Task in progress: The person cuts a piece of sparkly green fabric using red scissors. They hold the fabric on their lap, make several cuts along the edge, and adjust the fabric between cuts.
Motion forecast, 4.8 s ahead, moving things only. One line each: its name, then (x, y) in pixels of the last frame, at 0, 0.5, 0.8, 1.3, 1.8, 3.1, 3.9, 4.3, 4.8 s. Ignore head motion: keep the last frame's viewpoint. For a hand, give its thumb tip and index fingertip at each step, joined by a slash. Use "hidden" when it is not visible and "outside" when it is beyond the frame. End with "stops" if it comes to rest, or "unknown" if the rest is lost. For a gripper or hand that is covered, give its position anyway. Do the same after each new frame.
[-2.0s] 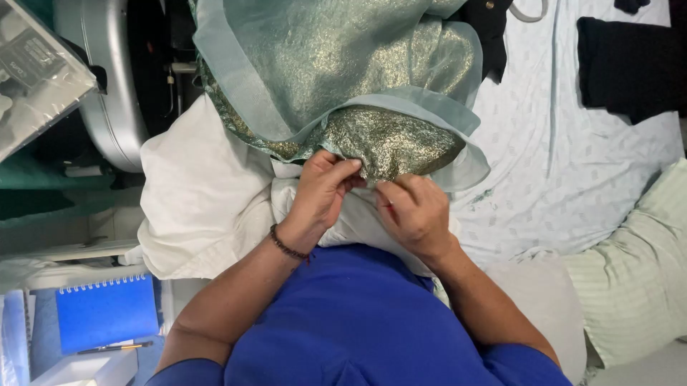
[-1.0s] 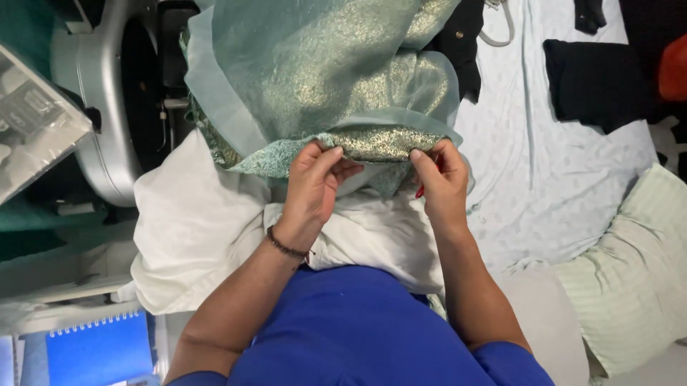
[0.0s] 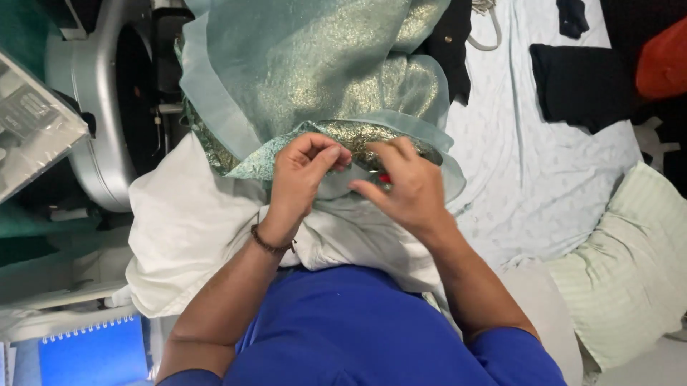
sparkly green fabric: (320, 88) (321, 58) (322, 67) (319, 74) (313, 73) (306, 75) (311, 81) (306, 82) (306, 88)
small red scissors: (385, 178) (386, 155) (410, 156) (427, 158) (426, 158) (406, 134) (393, 142) (388, 141) (384, 144)
left hand: (339, 147)/(339, 147) (338, 137)/(346, 101) (353, 149)/(352, 137) (361, 140)/(362, 127) (362, 149)/(360, 140) (350, 147)/(348, 135) (354, 152)/(350, 143) stops
right hand: (352, 181)/(367, 147) (377, 154)/(381, 142) (395, 152)/(390, 138) (408, 152)/(403, 145) (406, 153)/(401, 147) (396, 142)/(386, 112) (385, 152)/(372, 127) (381, 155)/(375, 125) (378, 155)/(373, 126)

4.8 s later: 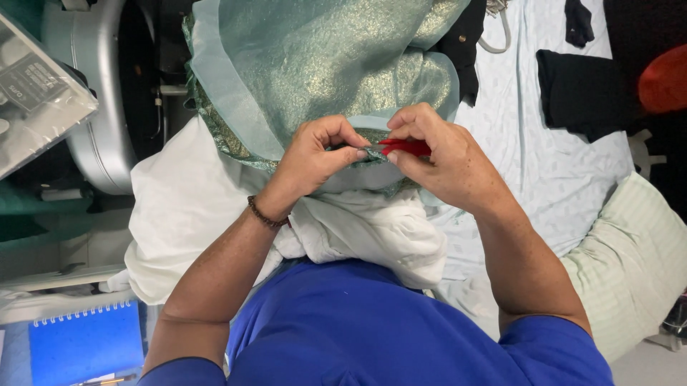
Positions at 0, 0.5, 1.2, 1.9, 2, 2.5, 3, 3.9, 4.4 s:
left hand: (367, 155)/(365, 146) (367, 155)/(365, 145) (365, 156)/(365, 147) (364, 157)/(364, 148) (364, 157)/(364, 148) (362, 156)/(363, 146) (360, 156)/(362, 147) (355, 164)/(356, 156) (356, 162)/(355, 155)
right hand: (394, 159)/(393, 129) (391, 160)/(390, 129) (396, 160)/(394, 128) (391, 161)/(389, 131) (388, 161)/(387, 132) (385, 158)/(384, 131) (382, 158)/(384, 131) (375, 160)/(371, 154) (389, 162)/(377, 140)

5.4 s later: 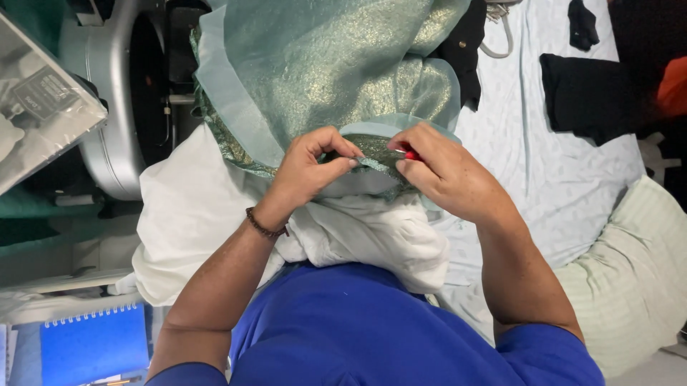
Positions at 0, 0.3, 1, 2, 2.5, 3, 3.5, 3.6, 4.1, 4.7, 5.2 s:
small red scissors: (409, 154) (403, 156) (389, 162) (386, 163) (388, 158) (438, 176) (388, 158) (395, 150) (397, 159) (405, 172) (393, 170)
right hand: (398, 161)/(393, 144) (393, 166)/(382, 137) (380, 168)/(370, 154) (375, 166)/(368, 155) (377, 159)/(368, 148) (412, 176)/(410, 160) (368, 162)/(367, 153) (373, 153)/(369, 146) (374, 164)/(371, 159) (396, 179)/(387, 161) (385, 181)/(385, 154)

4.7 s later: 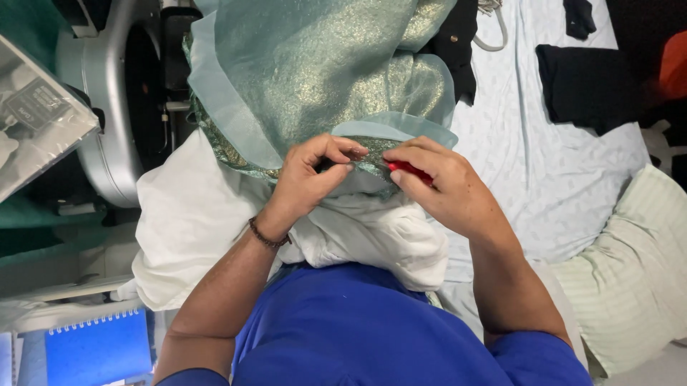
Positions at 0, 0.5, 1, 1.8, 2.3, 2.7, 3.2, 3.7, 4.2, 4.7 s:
sparkly green fabric: (323, 84) (319, 87) (320, 88) (324, 86) (331, 95) (346, 104) (347, 111) (343, 94) (320, 72) (321, 94)
small red scissors: (403, 168) (391, 167) (389, 169) (410, 150) (462, 173) (603, 246) (441, 188) (483, 118) (456, 89) (450, 108)
left hand: (354, 166)/(347, 165) (354, 166)/(348, 165) (354, 166)/(347, 164) (352, 166)/(347, 163) (382, 143)/(376, 142) (499, 295)/(502, 297) (364, 177)/(360, 161) (350, 134)/(335, 114) (329, 105)/(323, 102) (360, 159)/(346, 138)
right hand: (393, 175)/(384, 158) (383, 178)/(382, 151) (380, 178)/(379, 151) (413, 153)/(406, 127) (431, 170)/(441, 168) (577, 224)/(581, 216) (423, 183)/(431, 173) (466, 121)/(474, 95) (442, 85)/(443, 55) (428, 108)/(435, 86)

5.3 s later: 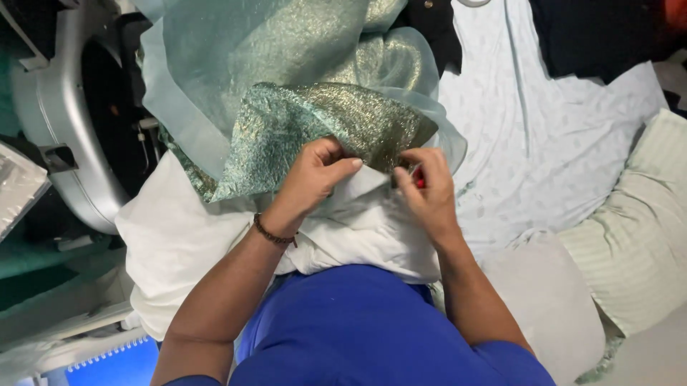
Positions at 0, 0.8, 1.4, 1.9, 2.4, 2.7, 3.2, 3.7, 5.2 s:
sparkly green fabric: (301, 91) (304, 76) (300, 74) (282, 105) (282, 106) (292, 108) (286, 100) (288, 103) (285, 108)
small red scissors: (419, 180) (400, 183) (466, 76) (420, 127) (375, 178) (375, 176) (366, 175) (385, 184) (388, 177)
left hand: (366, 165)/(352, 166) (267, 118)/(259, 108) (196, 141)/(201, 128) (328, 197)/(334, 193) (312, 168)/(325, 177) (304, 167)/(316, 179) (331, 163)/(330, 160) (336, 198)/(331, 174) (346, 181)/(343, 173)
right hand: (398, 168)/(403, 152) (386, 177)/(384, 171) (443, 74)/(441, 67) (395, 162)/(383, 150) (354, 179)/(348, 158) (345, 180)/(344, 155) (340, 168)/(341, 156) (359, 175)/(357, 172) (379, 186)/(368, 161)

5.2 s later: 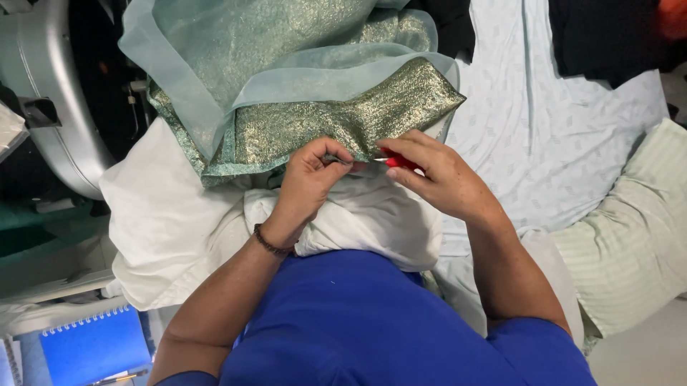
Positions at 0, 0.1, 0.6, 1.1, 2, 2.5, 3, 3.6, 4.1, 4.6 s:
small red scissors: (398, 162) (398, 158) (388, 154) (384, 157) (367, 158) (364, 170) stops
left hand: (352, 162)/(350, 153) (350, 162)/(350, 152) (346, 160)/(347, 138) (340, 161)/(342, 153) (330, 166)/(322, 144) (324, 169)/(297, 132) (330, 182)/(316, 183) (344, 172)/(340, 170) stops
right hand: (388, 171)/(378, 143) (388, 170)/(380, 140) (377, 165)/(369, 137) (375, 165)/(366, 142) (363, 165)/(355, 151) (361, 180)/(355, 162) (360, 180)/(354, 163) (363, 179)/(355, 159) (363, 175)/(354, 157) (357, 177)/(349, 160)

